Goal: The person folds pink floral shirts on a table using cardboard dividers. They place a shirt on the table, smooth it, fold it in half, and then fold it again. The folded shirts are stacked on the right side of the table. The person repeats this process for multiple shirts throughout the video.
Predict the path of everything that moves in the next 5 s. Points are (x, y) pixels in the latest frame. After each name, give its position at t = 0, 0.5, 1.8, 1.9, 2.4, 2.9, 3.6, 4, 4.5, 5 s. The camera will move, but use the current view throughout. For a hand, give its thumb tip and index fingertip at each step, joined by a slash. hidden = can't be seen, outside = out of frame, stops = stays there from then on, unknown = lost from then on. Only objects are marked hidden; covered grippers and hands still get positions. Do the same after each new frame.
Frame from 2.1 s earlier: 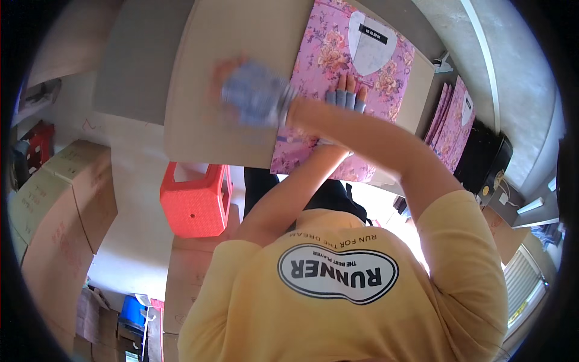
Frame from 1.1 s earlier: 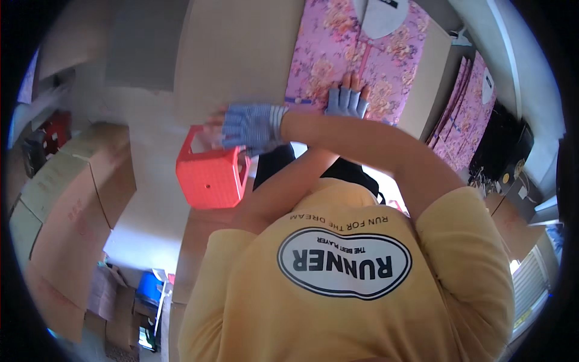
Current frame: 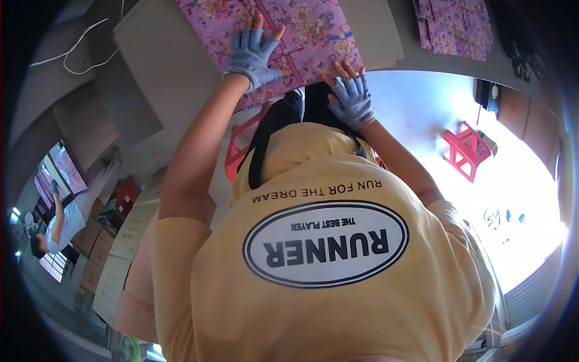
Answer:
pink floral paper shirt: (276, 32) (274, 32) (275, 34) (274, 34) (264, 17) (262, 10) (265, 12) (263, 14) (266, 14) (266, 9)
left hand: (283, 70)/(284, 25) (283, 70)/(280, 22) (284, 74)/(275, 19) (284, 73)/(275, 18) (291, 77)/(276, 21) (297, 83)/(284, 24) (301, 84)/(286, 26) (296, 83)/(281, 25) (291, 79)/(279, 23) (296, 80)/(283, 23)
right hand: (332, 96)/(324, 75) (317, 97)/(304, 77) (317, 93)/(305, 76) (317, 93)/(304, 75) (304, 69)/(298, 58) outside outside outside (318, 47)/(298, 43) (317, 49)/(300, 24)

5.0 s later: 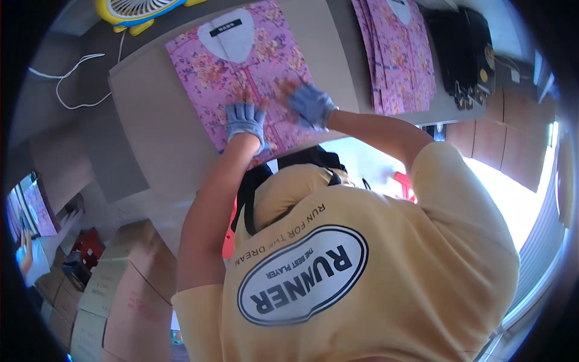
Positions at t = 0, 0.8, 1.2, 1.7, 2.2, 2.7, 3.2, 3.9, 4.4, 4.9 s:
pink floral paper shirt: (250, 81) (248, 91) (248, 88) (257, 110) (260, 78) (337, 83) (426, 89) (465, 89) (383, 51) (400, 49)
left hand: (272, 149)/(263, 96) (272, 153)/(262, 98) (266, 145)/(259, 91) (261, 177)/(263, 128) (237, 106)/(275, 98) (270, 116)/(305, 95) (394, 106)/(413, 109) (463, 104)/(457, 106) (362, 87)/(372, 69) (242, 130)/(233, 113)
right hand: (290, 121)/(277, 98) (244, 3)/(249, 1) (300, 131)/(290, 115) (307, 157)/(301, 150) (296, 215)/(280, 195) (348, 190)/(334, 199) (412, 158)/(424, 161) (434, 133)/(473, 144) (393, 91)/(390, 88) (339, 61)/(348, 55)

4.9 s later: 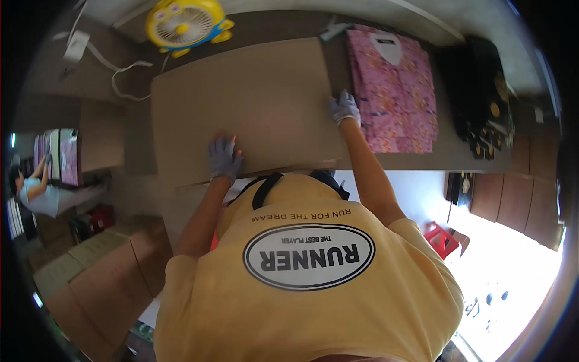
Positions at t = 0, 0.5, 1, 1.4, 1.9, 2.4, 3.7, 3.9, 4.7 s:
pink floral paper shirt: (249, 109) (243, 112) (240, 116) (249, 121) (249, 111) (248, 111) (250, 120) (256, 119) (255, 129)
left hand: (238, 152)/(233, 135) (190, 147)/(179, 143) (178, 123)/(172, 120) (246, 110)/(238, 94) (240, 106)/(236, 91) (241, 108)/(238, 92) (273, 144)/(264, 126) (276, 143)/(269, 124) (260, 166)/(262, 126)
right hand: (329, 99)/(341, 93) (360, 87)/(369, 90) (329, 77)/(330, 59) (262, 98)/(262, 80) (252, 113)/(262, 90) (252, 114)/(262, 90) (207, 191)/(187, 187) (208, 213)/(204, 209) (285, 182)/(278, 165)

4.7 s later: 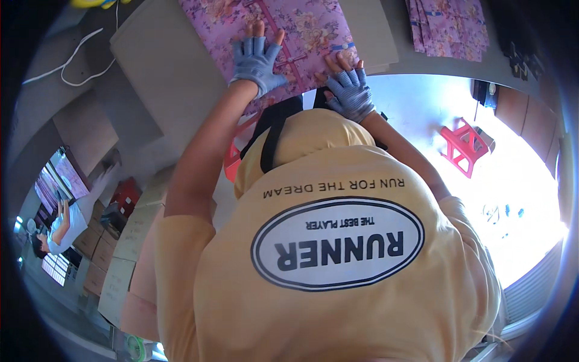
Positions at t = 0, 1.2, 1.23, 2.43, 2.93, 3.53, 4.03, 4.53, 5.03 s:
pink floral paper shirt: (276, 36) (270, 27) (270, 29) outside outside outside stops
pink floral paper shirt: (172, 63) (172, 63) (172, 63) (172, 63) (172, 63) (254, 15) (277, 14) stops
left hand: (289, 78)/(282, 29) (288, 61)/(284, 32) (287, 62)/(283, 33) (361, 19)/outside (431, 5)/outside (213, 84)/(197, 79) (168, 70)/(161, 71) (243, 9)/outside (249, 7)/outside
right hand: (328, 93)/(317, 74) outside outside (421, 43)/(421, 30) (450, 32)/(460, 29) outside outside outside (273, 3)/outside

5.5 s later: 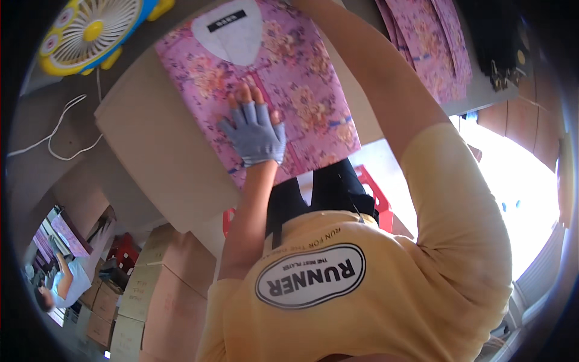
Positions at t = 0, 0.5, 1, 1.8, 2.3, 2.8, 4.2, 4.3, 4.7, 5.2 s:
pink floral paper shirt: (267, 95) (251, 102) (238, 134) (266, 96) (290, 84) (434, 22) (416, 9) stops
pink floral paper shirt: (163, 149) (163, 149) (163, 149) (163, 149) (163, 149) (163, 149) (233, 105) (237, 98) (259, 102) (246, 107)
left hand: (273, 112)/(254, 89) (274, 106)/(256, 86) (310, 128)/(288, 108) (297, 133)/(279, 116) (322, 122)/(308, 102) (408, 80)/(410, 60) (202, 177)/(179, 171) (190, 174)/(167, 172) (153, 170)/(156, 174) (226, 96)/(202, 84)
right hand: outside (337, 169)/(326, 156) (143, 98)/(129, 88) (326, 106)/(326, 96) (319, 87)/(318, 75) (431, 17)/(437, 5) (345, 23)/(356, 20) (357, 18)/(364, 15) (374, 10)/(366, 2) (358, 24)/(357, 14)

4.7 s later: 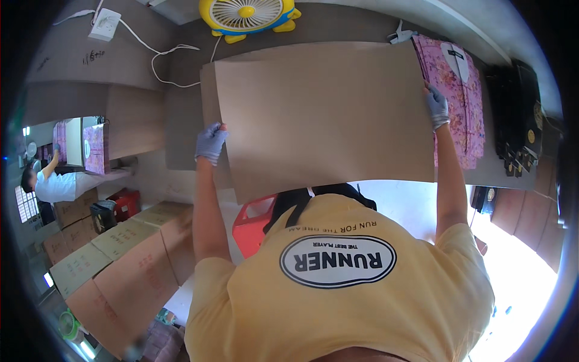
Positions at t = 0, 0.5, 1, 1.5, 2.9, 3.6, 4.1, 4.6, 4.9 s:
pink floral paper shirt: (326, 118) (312, 118) (300, 118) (298, 126) (299, 114) (307, 134) (294, 127) (306, 129) (311, 129)
left hand: (224, 124)/(222, 130) (304, 105)/(292, 89) (301, 103)/(286, 86) (311, 125)/(296, 109) (308, 133)/(289, 118) (314, 186)/(310, 171) (315, 189)/(314, 174) (320, 195)/(318, 183) (306, 193)/(304, 181)
right hand: (423, 89)/(420, 82) (409, 97)/(411, 90) (398, 85)/(402, 68) (271, 63)/(267, 49) (250, 56)/(255, 48) (243, 125)/(242, 115) (230, 53)/(233, 42) (243, 172)/(244, 168) (282, 197)/(272, 190)

